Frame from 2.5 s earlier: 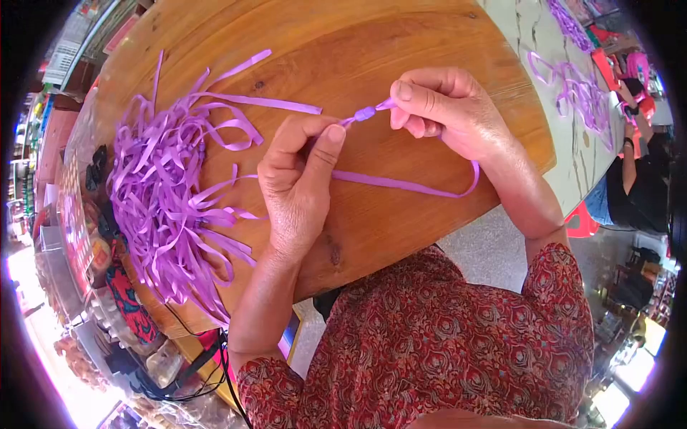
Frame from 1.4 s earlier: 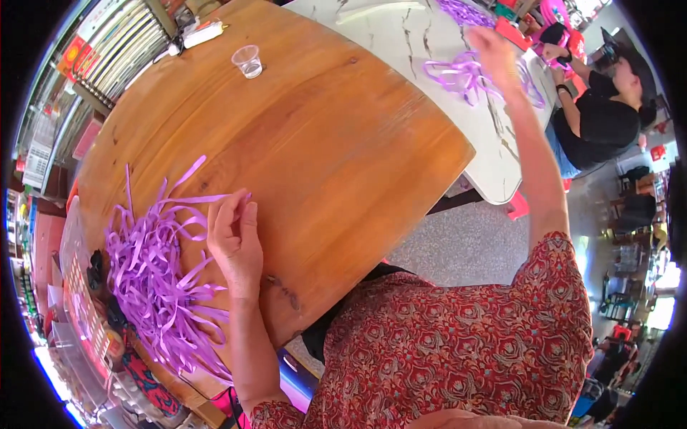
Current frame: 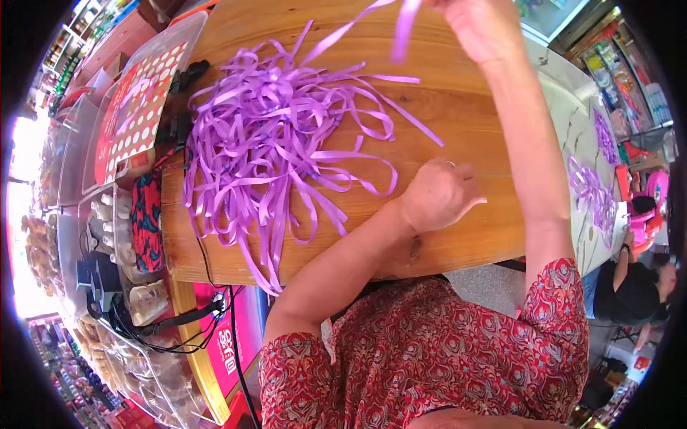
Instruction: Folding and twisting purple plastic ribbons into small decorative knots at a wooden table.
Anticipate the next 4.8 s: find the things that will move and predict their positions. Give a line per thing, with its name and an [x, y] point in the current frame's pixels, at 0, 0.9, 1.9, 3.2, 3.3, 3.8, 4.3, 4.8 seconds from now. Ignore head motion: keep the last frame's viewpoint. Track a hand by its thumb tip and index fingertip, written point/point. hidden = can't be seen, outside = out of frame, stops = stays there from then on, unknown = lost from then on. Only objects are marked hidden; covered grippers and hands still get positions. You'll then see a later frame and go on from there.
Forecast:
purple ribbon with two clasp pieces: [346, 29] [497, 168] [501, 154] [498, 144] [496, 140] [493, 137] stops
left hand: [477, 203]/[465, 196] [480, 181]/[470, 177] [520, 178]/[519, 176] [512, 178]/[515, 167] [510, 173]/[514, 165] [507, 176]/[509, 172] stops
right hand: outside [590, 157]/[581, 151] [526, 187]/[534, 172] [531, 190]/[524, 172] [525, 182]/[521, 164] [511, 179]/[517, 167] [514, 183]/[514, 169] [518, 172]/[528, 154]

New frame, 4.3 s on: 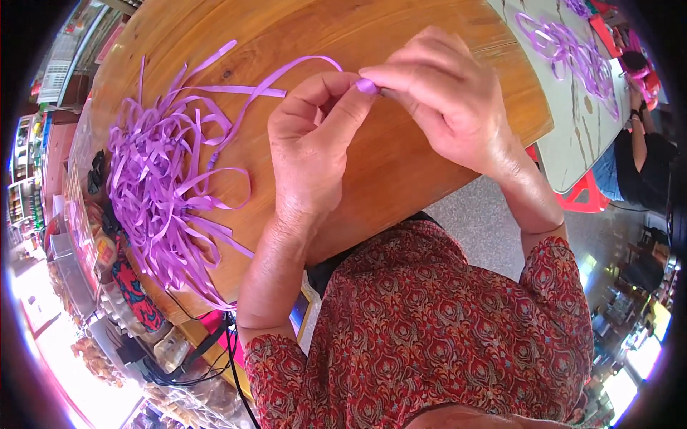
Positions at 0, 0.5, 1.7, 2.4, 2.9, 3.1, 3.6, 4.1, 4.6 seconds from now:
left hand: [365, 89]/[369, 83] [375, 90]/[372, 84] [353, 85]/[346, 80] [339, 77]/[343, 70] [361, 90]/[364, 78] [365, 94]/[362, 76] [356, 89]/[353, 78] [364, 97]/[359, 82] [348, 92]/[345, 84]
right hand: [397, 90]/[373, 73] [394, 70]/[384, 37] [368, 71]/[370, 67] [374, 78]/[366, 56] [393, 84]/[404, 83] [390, 77]/[390, 72] [395, 71]/[382, 59] [397, 94]/[392, 64] [415, 75]/[413, 42]

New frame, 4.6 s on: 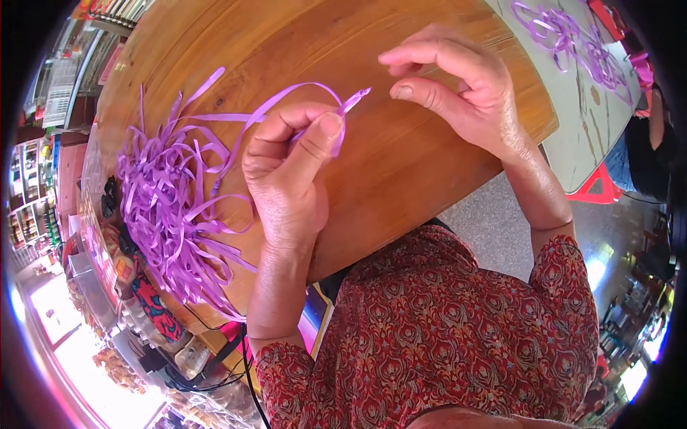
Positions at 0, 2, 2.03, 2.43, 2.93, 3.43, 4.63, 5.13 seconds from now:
purple ribbon with two clasp pieces: [298, 86] [311, 117] [297, 133] [369, 113] [344, 135] [309, 119] [265, 130] [268, 123]
left hand: [330, 121]/[326, 113] [104, 221]/[106, 206] [106, 215]/[105, 207] [369, 130]/[359, 103] [318, 157]/[310, 153] [258, 151]/[243, 133] [349, 125]/[348, 124] [356, 131]/[352, 119]
right hand: [400, 92]/[393, 58] [435, 88]/[427, 76] [434, 88]/[427, 76] [399, 115]/[380, 101] [399, 116]/[392, 101] [399, 116]/[392, 106] [405, 136]/[396, 130] [402, 119]/[369, 108]

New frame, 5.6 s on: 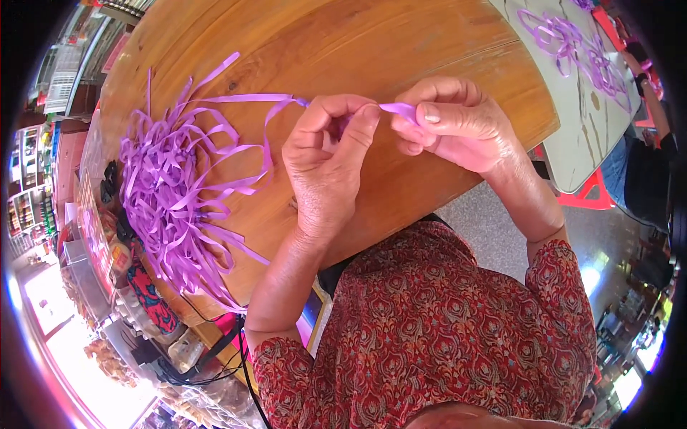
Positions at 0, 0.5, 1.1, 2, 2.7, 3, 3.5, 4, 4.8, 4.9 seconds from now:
purple ribbon with two clasp pieces: [288, 102] [294, 104] [296, 107] [295, 112] [292, 113] [291, 117] [287, 121] [295, 117] [302, 116] [303, 117]
left hand: [371, 114]/[367, 105] [373, 118]/[368, 102] [366, 120]/[362, 111] [365, 122]/[368, 116] [359, 114]/[356, 107] [355, 119]/[353, 111] [345, 119]/[352, 109] [359, 125]/[360, 110] [370, 128]/[363, 111] [369, 126]/[364, 114]
right hand: [426, 112]/[399, 107] [395, 110]/[363, 91] [390, 122]/[376, 93] [400, 137]/[370, 117] [381, 113]/[378, 101] [383, 103]/[372, 111] [379, 115]/[374, 99] [389, 118]/[385, 110] [394, 107]/[391, 98] [395, 108]/[391, 99]

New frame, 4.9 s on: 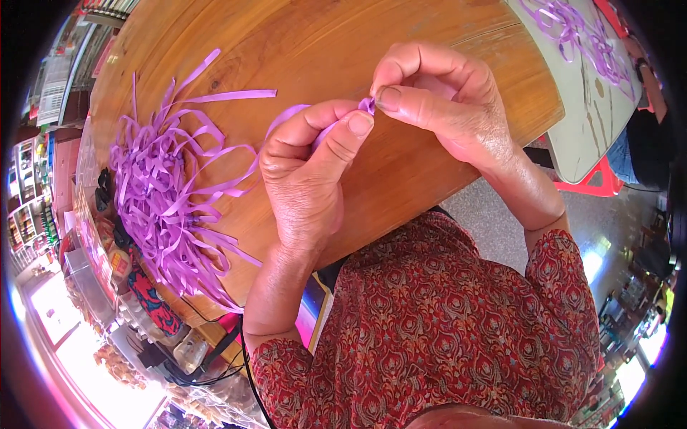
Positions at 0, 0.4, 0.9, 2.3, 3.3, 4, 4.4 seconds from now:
purple ribbon with two clasp pieces: [286, 115] [286, 113] [291, 112] [299, 107] [353, 149] [360, 73] [287, 75]
left hand: [358, 121]/[353, 107] [346, 118]/[349, 110] [364, 123]/[364, 120] [377, 132]/[373, 129] [345, 153]/[349, 138] [155, 216]/[155, 207] [129, 217]/[131, 204]
right hand: [387, 100]/[382, 90] [379, 118]/[359, 69] [393, 127]/[395, 105] [430, 119]/[422, 100] [386, 152]/[358, 119] [601, 41]/[591, 29] [597, 35]/[586, 15]

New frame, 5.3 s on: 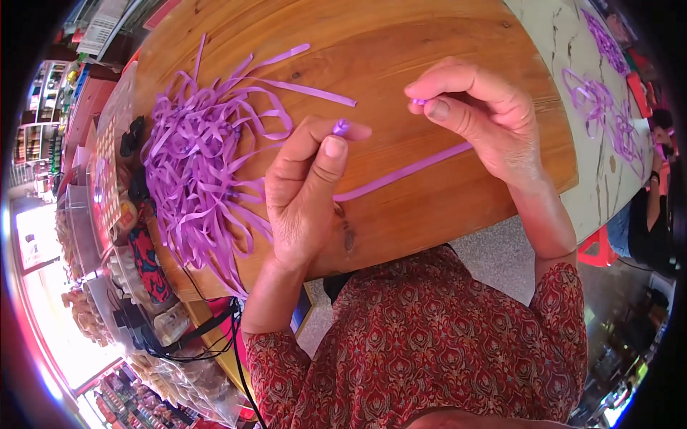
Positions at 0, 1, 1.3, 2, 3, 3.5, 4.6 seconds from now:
purple ribbon with two clasp pieces: [406, 172] [407, 167] [403, 168] [397, 173] [396, 174] [399, 172] [399, 186]
left hand: [338, 139]/[356, 132] [387, 154]/[378, 141] [389, 159]/[382, 131] [389, 166]/[383, 144] [375, 154]/[381, 143] [380, 155]/[384, 148] [392, 175]/[390, 170]
right hand: [430, 108]/[414, 80] [412, 139]/[405, 123] [409, 148]/[395, 117] [412, 153]/[398, 130] [409, 147]/[399, 129] [408, 149]/[401, 136] unknown

